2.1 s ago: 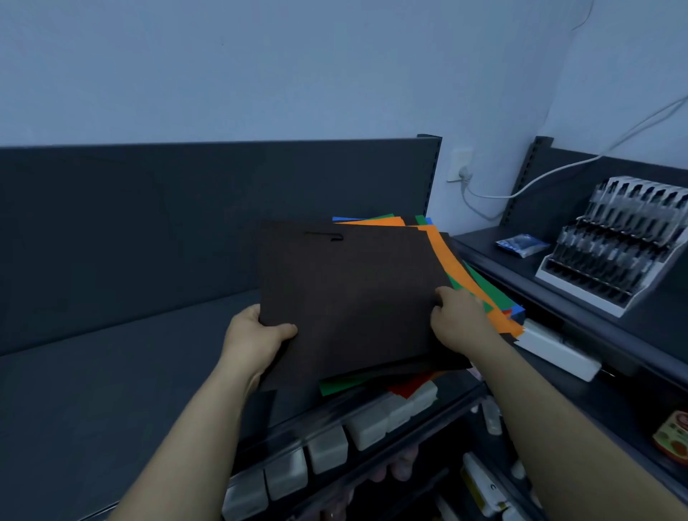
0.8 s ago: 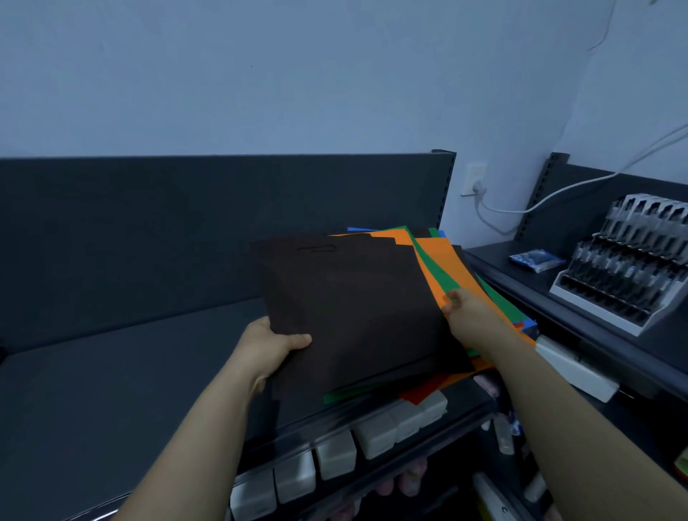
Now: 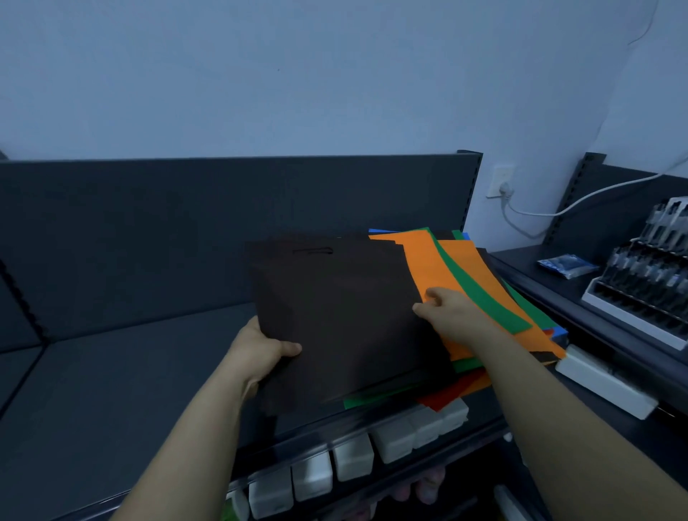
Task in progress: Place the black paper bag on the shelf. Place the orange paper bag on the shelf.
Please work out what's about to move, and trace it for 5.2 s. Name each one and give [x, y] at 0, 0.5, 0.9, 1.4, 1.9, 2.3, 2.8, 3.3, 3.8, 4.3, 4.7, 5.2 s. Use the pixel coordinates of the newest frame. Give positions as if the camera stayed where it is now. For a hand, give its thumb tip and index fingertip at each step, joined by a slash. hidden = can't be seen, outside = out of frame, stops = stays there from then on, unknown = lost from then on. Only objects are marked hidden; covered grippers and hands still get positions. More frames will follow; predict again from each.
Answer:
black bag bunch: [342, 320] [306, 309] [196, 321] outside outside outside outside outside outside outside hidden hidden
left hand: [304, 346]/[287, 315] [263, 322]/[237, 296] [99, 354]/[63, 331] outside unknown
right hand: [417, 301]/[428, 291] [360, 290]/[372, 262] [236, 293]/[234, 267] outside outside outside outside outside outside outside outside [208, 411]/[248, 380]

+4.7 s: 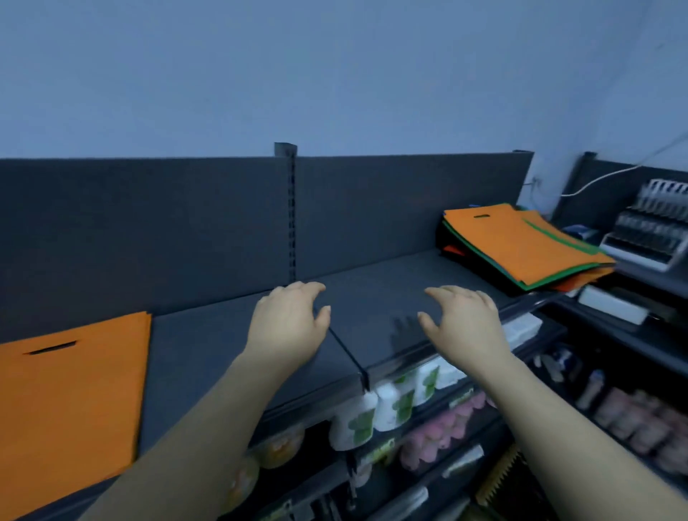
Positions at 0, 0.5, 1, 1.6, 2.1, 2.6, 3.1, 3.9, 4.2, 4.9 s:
orange bag bunch: [514, 246] [514, 246] [514, 246] [500, 250] [499, 251] [493, 251] [492, 255] [492, 253] [473, 247] [361, 283]
left hand: [328, 299]/[324, 276] [431, 254]/[426, 241] [479, 241]/[473, 239] [493, 247]/[487, 249] [487, 246]/[480, 245] [478, 248]/[476, 245] [475, 252]/[466, 245] [477, 245]/[464, 232] [459, 239]/[447, 224] [330, 282]/[310, 267]
right hand: [421, 310]/[425, 286] [509, 274]/[513, 264] [538, 247]/[540, 247] [541, 248]/[534, 252] [556, 245]/[552, 244] [555, 250]/[548, 240] [563, 255]/[550, 242] [541, 247]/[540, 238] [516, 236]/[518, 228] [402, 267]/[398, 251]

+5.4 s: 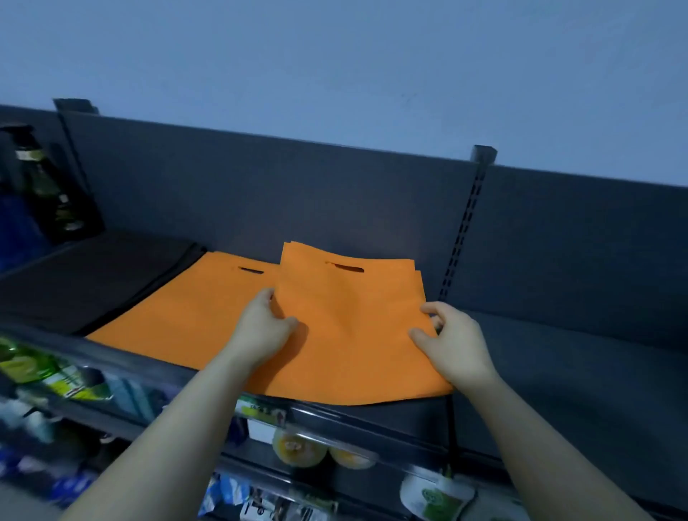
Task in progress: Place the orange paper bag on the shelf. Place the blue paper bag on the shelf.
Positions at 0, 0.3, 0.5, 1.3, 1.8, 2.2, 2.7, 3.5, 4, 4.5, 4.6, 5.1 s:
orange bag bunch: [349, 328] [271, 321] [226, 314] [217, 309] stops
left hand: [294, 315]/[284, 291] [211, 309]/[197, 282] [174, 299]/[161, 273] [223, 268]/[230, 252] [396, 295]/[402, 275] [585, 344]/[578, 318] outside outside outside outside outside outside
right hand: [411, 324]/[419, 301] [328, 318]/[339, 298] [281, 313]/[296, 295] [308, 305]/[330, 289] [503, 357]/[525, 334] outside outside outside outside outside outside outside

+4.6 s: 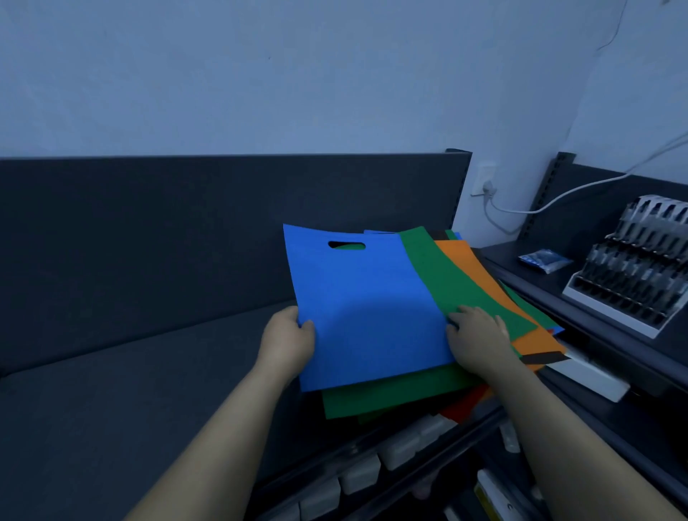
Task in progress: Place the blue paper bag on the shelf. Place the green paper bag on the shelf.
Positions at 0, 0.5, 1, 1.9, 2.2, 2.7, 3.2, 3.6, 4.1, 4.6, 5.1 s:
blue bag: [371, 307] [325, 316] [174, 349] outside outside stops
green bag bunch: [446, 295] [446, 295] [446, 295] [446, 295] [446, 295] [446, 295] [379, 320] [389, 320] [390, 320] [388, 324] [373, 335]
left hand: [306, 321]/[317, 324] [243, 329]/[259, 319] [19, 389]/[35, 374] outside outside [20, 384]/[23, 350] [307, 320]/[294, 328] [333, 321]/[322, 321] [331, 327]/[317, 320] [334, 329]/[318, 317] [320, 332]/[304, 307]
right hand: [450, 320]/[446, 317] [399, 310]/[405, 312] [250, 337]/[251, 316] outside outside [227, 350]/[246, 321] [438, 317]/[455, 312] [460, 319]/[467, 310] [471, 309]/[466, 295] [472, 309]/[473, 300] [428, 312]/[443, 308]

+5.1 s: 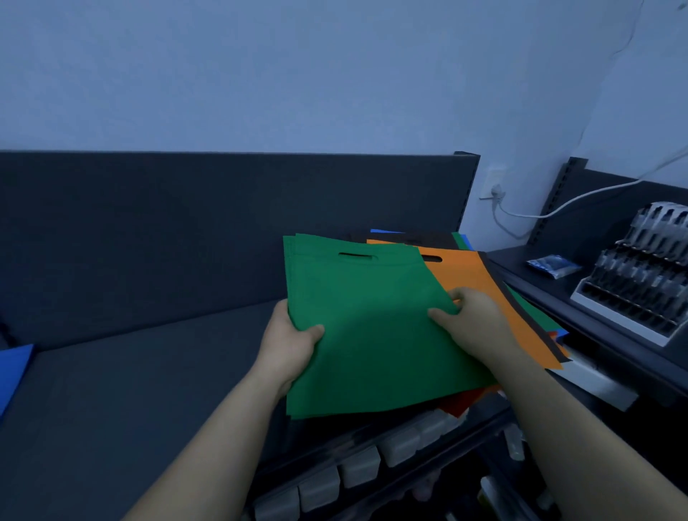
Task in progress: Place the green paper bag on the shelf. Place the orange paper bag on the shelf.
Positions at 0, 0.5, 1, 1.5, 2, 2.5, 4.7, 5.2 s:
green bag bunch: [374, 328] [230, 369] [51, 463] [114, 444] [131, 429] outside [157, 403] [157, 403]
single orange bag: [478, 292] [478, 292] [478, 292] [478, 292] [478, 292] hidden [400, 316] [352, 318]
left hand: [323, 323]/[309, 299] [205, 351]/[187, 324] [76, 413]/[67, 384] [85, 430]/[80, 404] [70, 433]/[76, 404] outside [362, 317]/[360, 312] [301, 306]/[294, 283]
right hand: [429, 309]/[444, 305] [340, 318]/[358, 304] [246, 373]/[264, 361] [248, 374]/[274, 350] [242, 368]/[264, 351] [85, 377]/[114, 338] [455, 319]/[455, 323] [408, 308]/[417, 290]

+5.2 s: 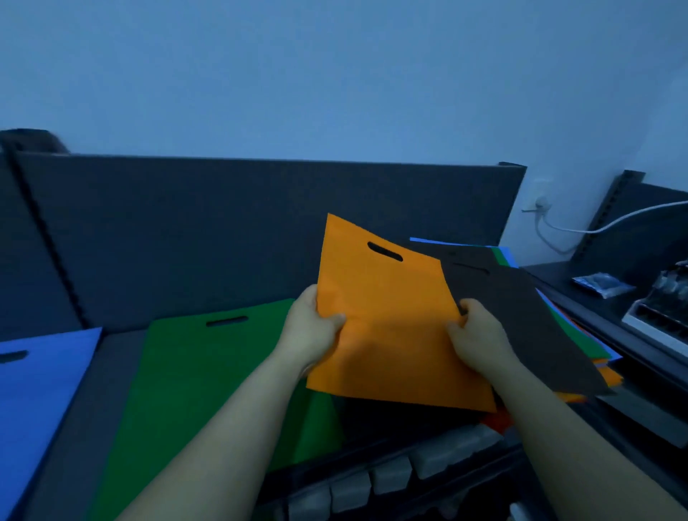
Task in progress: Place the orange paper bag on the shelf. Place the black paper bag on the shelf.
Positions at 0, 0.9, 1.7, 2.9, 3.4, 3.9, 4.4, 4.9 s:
single orange bag: [392, 324] outside outside outside hidden hidden hidden hidden
black bag bunch: [521, 317] [521, 317] [521, 317] [521, 317] [521, 317] [521, 317] [477, 320] [435, 328]
left hand: [345, 309]/[339, 286] outside outside outside [139, 393]/[163, 360] [289, 324]/[297, 308] [392, 312]/[383, 321] [388, 314]/[383, 307]
right hand: [449, 318]/[459, 301] [7, 376]/outside outside [9, 488]/[66, 438] [309, 427]/[327, 398] [429, 358]/[434, 354] [480, 332]/[483, 330] [494, 328]/[508, 319]

